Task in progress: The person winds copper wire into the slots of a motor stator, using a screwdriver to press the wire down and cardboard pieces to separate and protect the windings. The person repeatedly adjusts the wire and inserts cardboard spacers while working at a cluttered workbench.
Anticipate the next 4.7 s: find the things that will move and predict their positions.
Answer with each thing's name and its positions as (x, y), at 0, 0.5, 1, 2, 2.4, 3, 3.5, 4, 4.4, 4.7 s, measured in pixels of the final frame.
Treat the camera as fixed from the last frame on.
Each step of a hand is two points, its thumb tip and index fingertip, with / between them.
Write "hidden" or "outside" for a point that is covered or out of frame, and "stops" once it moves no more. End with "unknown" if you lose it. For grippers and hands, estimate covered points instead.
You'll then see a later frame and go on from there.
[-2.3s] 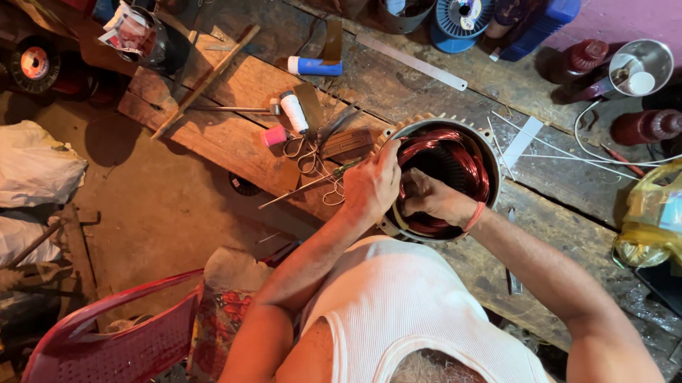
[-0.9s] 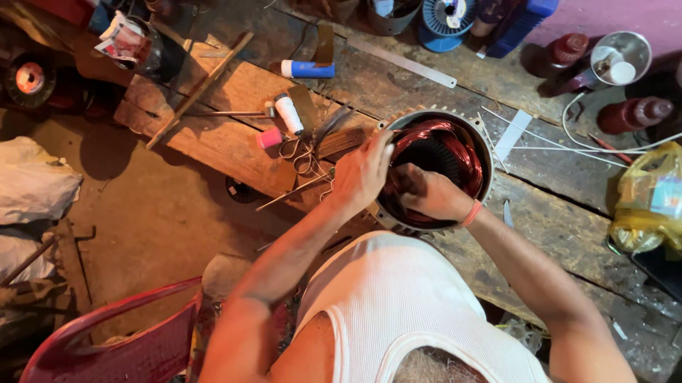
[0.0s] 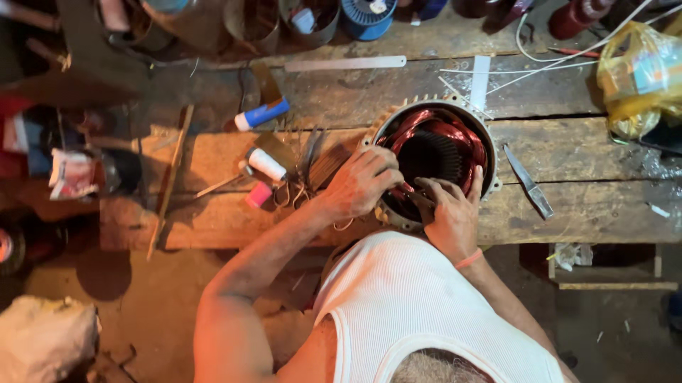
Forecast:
brown cardboard strip: (420, 200) (416, 202) (414, 200) (411, 199) (413, 199) (412, 198) (410, 200) (400, 194) (415, 188) hidden
left hand: (391, 185)/(397, 177) (390, 191)/(397, 184) (391, 188)/(399, 184) (386, 188)/(397, 185) (391, 185)/(396, 178) (393, 190)/(395, 183) (386, 194)/(392, 185) (388, 186)/(391, 165) (402, 157)/(398, 156) (399, 150)/(393, 150)
right hand: (419, 200)/(415, 188) (413, 199)/(422, 175) (422, 213)/(428, 200) (418, 213)/(424, 205) (418, 209)/(422, 199) (415, 207)/(417, 195) (415, 213)/(412, 204) (408, 209)/(412, 201) (420, 198)/(424, 191) (423, 194)/(425, 187)

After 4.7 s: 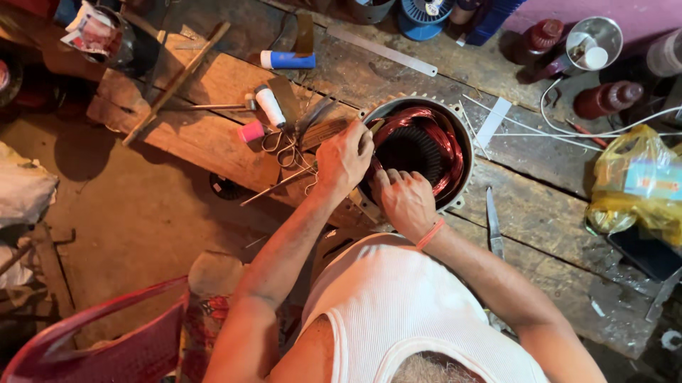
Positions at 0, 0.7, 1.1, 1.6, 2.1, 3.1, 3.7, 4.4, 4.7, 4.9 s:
brown cardboard strip: hidden hidden hidden hidden hidden (380, 186) (381, 176) (383, 165) (390, 156) (389, 156)
left hand: (370, 134)/(365, 132) (373, 137)/(364, 139) (375, 137)/(363, 143) (374, 148)/(368, 136) (377, 165)/(378, 163) (372, 176)/(372, 166) (378, 170)/(383, 166) (386, 154)/(370, 152) (383, 148)/(377, 143) (382, 146)/(373, 143)
right hand: (377, 185)/(382, 180) (381, 199)/(387, 190) (385, 203)/(389, 191) (388, 185)/(383, 169) (389, 179)/(395, 179) (380, 188)/(389, 181) (387, 182)/(391, 177) (388, 166)/(379, 169) (396, 152)/(379, 157) (393, 153)/(379, 157)

